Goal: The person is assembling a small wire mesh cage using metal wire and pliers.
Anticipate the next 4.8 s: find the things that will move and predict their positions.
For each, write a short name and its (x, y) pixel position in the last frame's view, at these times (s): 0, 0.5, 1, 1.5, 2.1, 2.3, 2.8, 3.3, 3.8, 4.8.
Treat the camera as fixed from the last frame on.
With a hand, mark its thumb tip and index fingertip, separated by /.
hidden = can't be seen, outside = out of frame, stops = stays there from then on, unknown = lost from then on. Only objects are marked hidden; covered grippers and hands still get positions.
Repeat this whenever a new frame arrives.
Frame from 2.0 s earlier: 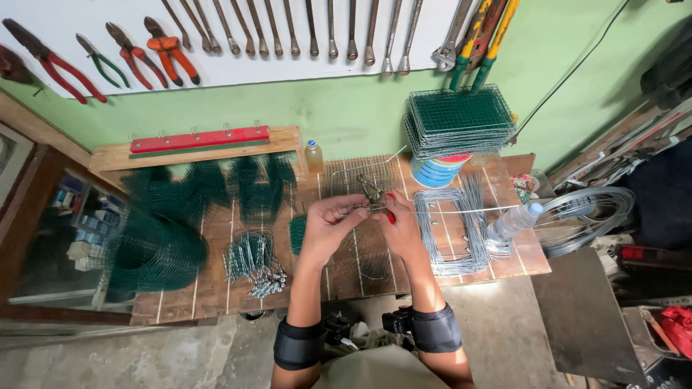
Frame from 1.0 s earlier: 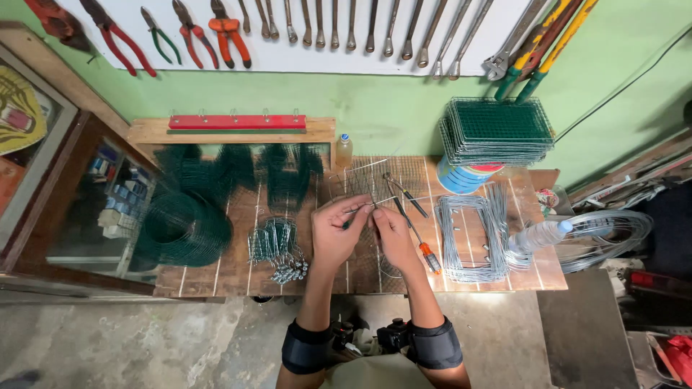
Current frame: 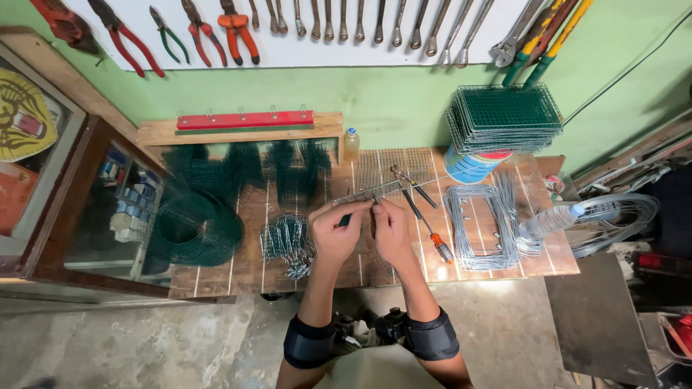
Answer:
red-handled pliers: (383, 207) (393, 194) (386, 196) (384, 201) (382, 201) (384, 204) (400, 186) (391, 198) (395, 199) (382, 210)
bent wire frame with small mesh panel: (365, 193) (363, 178) (362, 179) (358, 180) (345, 176) (343, 176) (359, 194) (357, 171) (360, 172) (354, 177)
left hand: (358, 206)/(364, 198) (358, 204)/(356, 184) (358, 206)/(357, 186) (357, 205)/(356, 186) (348, 199)/(344, 186) (350, 201)/(340, 180) (345, 201)/(341, 180) (348, 199)/(336, 172) (353, 204)/(341, 175) (339, 201)/(335, 179)
right hand: (377, 203)/(375, 219) (374, 204)/(385, 187) (364, 211)/(386, 199) (365, 207)/(380, 199) (367, 202)/(367, 187) (370, 194)/(367, 190) (381, 179)/(378, 180) (372, 188)/(370, 196) (382, 189)/(377, 197) (367, 203)/(376, 214)

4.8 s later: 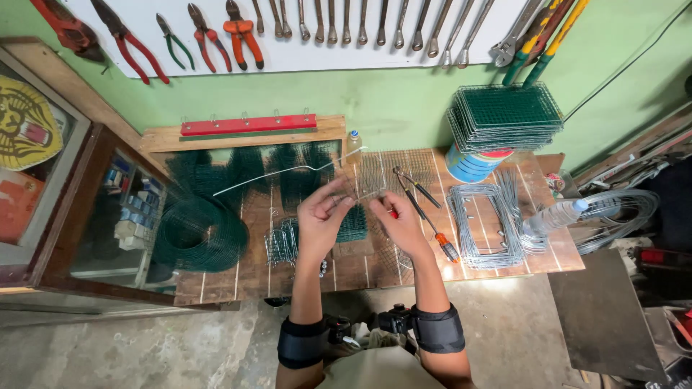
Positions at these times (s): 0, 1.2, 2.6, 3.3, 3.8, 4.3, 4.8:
red-handled pliers: (390, 209) hidden (379, 200) (370, 214) (384, 198) (387, 203) (384, 212)
bent wire frame with small mesh panel: (362, 177) (358, 178) (360, 177) (355, 178) (364, 192) (370, 196) (364, 198)
left hand: (349, 201)/(343, 179) (347, 198)/(348, 183) (353, 207)/(346, 177) (346, 204)/(341, 182) (352, 220)/(347, 187) (360, 227)/(358, 192) (358, 230)/(352, 194)
right hand: (376, 203)/(385, 214) (362, 202)/(359, 216) (364, 209)/(369, 200) (358, 209)/(367, 221) (369, 221)/(376, 194) (379, 228)/(385, 201) (367, 237)/(388, 203)

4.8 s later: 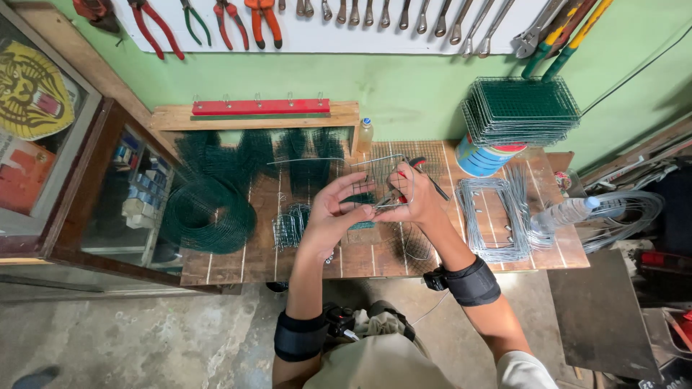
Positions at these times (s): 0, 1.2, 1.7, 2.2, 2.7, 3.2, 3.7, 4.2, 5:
red-handled pliers: (394, 196) (392, 191) (401, 191) (402, 193) (433, 192) (461, 168) (470, 179) (470, 182) (468, 186)
bent wire frame with small mesh panel: (375, 179) (375, 177) (391, 172) (385, 164) (389, 162) (430, 133) (440, 145) (436, 149) (433, 152)
left hand: (370, 209)/(365, 175) (370, 207)/(364, 174) (385, 202)/(379, 172) (383, 194)/(367, 156) (384, 190)/(362, 144) (410, 168)/(408, 146) (419, 174)/(419, 158) (418, 165)/(410, 155) (416, 173)/(409, 161)
right hand: (375, 220)/(398, 187) (387, 195)/(389, 181) (392, 188)/(402, 185) (386, 193)/(396, 181) (417, 187)/(417, 182) (450, 155)/(446, 162) (459, 165)/(455, 172) (454, 169)/(454, 180) (454, 172)/(453, 181)

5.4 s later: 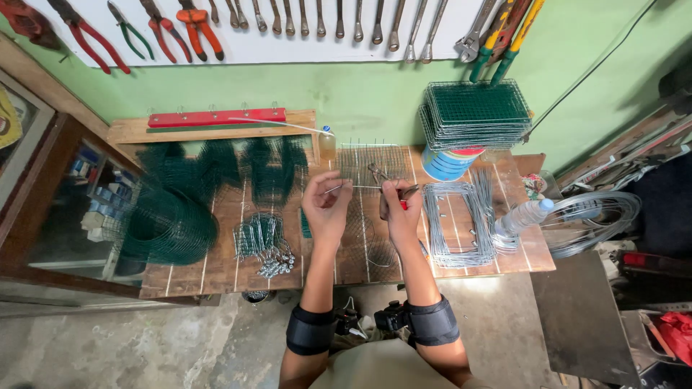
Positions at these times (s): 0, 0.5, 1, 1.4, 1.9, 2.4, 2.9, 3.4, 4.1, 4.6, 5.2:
red-handled pliers: (401, 199) (410, 190) (401, 192) (398, 194) (396, 198) (392, 203) (392, 204) (384, 204) (385, 192) stops
bent wire frame with small mesh panel: (365, 165) (384, 156) (370, 159) (368, 160) (369, 165) (366, 170) (363, 170) (354, 172) (360, 162) (352, 160) (354, 163)
left hand: (349, 186)/(339, 175) (362, 196)/(360, 170) (354, 187)/(349, 168) (352, 187)/(345, 171) (353, 194)/(346, 172) (351, 188)/(344, 178) (347, 192)/(341, 182) (337, 192)/(326, 196) (357, 194)/(347, 165) (352, 193)/(345, 163) (351, 185)/(345, 170)
right hand: (386, 184)/(387, 193) (401, 176)/(400, 188) (388, 179)/(386, 187) (385, 181)/(384, 189) (383, 186)/(384, 192) (377, 191)/(378, 199) (377, 193)/(379, 201) (369, 193)/(369, 201) (372, 182)/(372, 190) (371, 180)/(372, 189) (367, 183)/(368, 192)

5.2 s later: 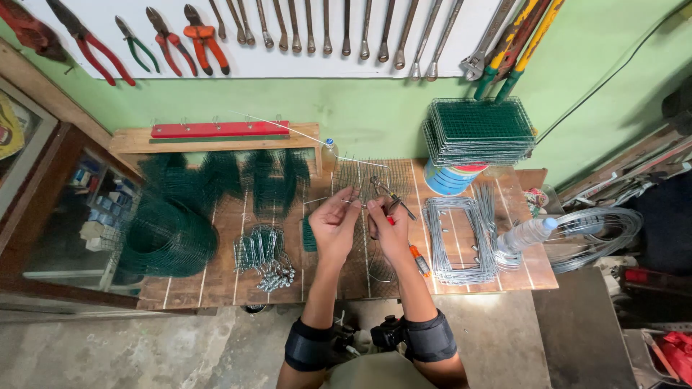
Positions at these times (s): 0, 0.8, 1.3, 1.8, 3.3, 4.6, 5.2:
red-handled pliers: (387, 213) (391, 212) (391, 211) (381, 214) (375, 187) (356, 206) (354, 214)
bent wire frame with small mesh panel: (360, 182) (362, 180) (362, 180) (360, 182) (338, 186) (313, 164) (309, 173)
left hand: (356, 204)/(350, 189) (358, 205)/(357, 193) (365, 212)/(352, 180) (360, 206)/(347, 183) (317, 191)/(304, 159) (305, 194)/(296, 168) (295, 195)/(293, 177)
right hand: (373, 203)/(374, 211) (377, 202)/(373, 206) (379, 201)/(376, 206) (371, 203)/(368, 214) (365, 178)/(361, 174) (354, 187)/(344, 192) (349, 198)/(341, 203)

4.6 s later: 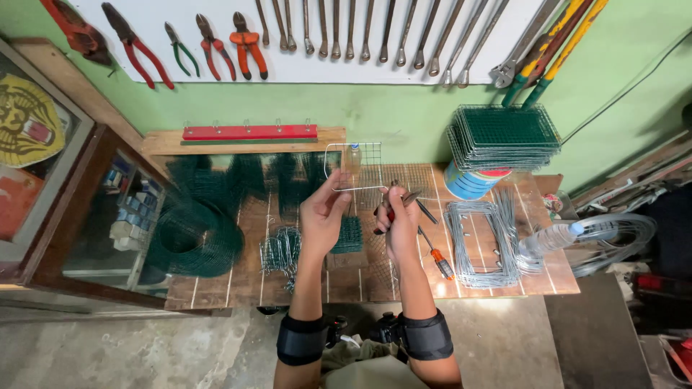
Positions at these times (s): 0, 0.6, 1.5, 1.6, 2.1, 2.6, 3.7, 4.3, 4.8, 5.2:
red-handled pliers: (396, 209) (392, 216) (394, 221) (394, 221) (393, 225) (390, 225) stops
bent wire frame with small mesh panel: (355, 166) (350, 175) (353, 179) (352, 179) (346, 184) (346, 184) (339, 187) stops
left hand: (347, 195)/(338, 170) (336, 196)/(334, 179) (349, 213)/(344, 183) (349, 213)/(345, 181) (344, 206)/(340, 188) (341, 210)/(338, 188) (334, 207)/(333, 189) (331, 205)/(332, 189) (352, 215)/(345, 186) (351, 214)/(345, 185)
right hand: (395, 190)/(383, 194) (388, 201)/(379, 205) (392, 205)/(382, 210) (392, 205)/(382, 210) (385, 211)/(376, 216) (382, 211)/(373, 217) stops

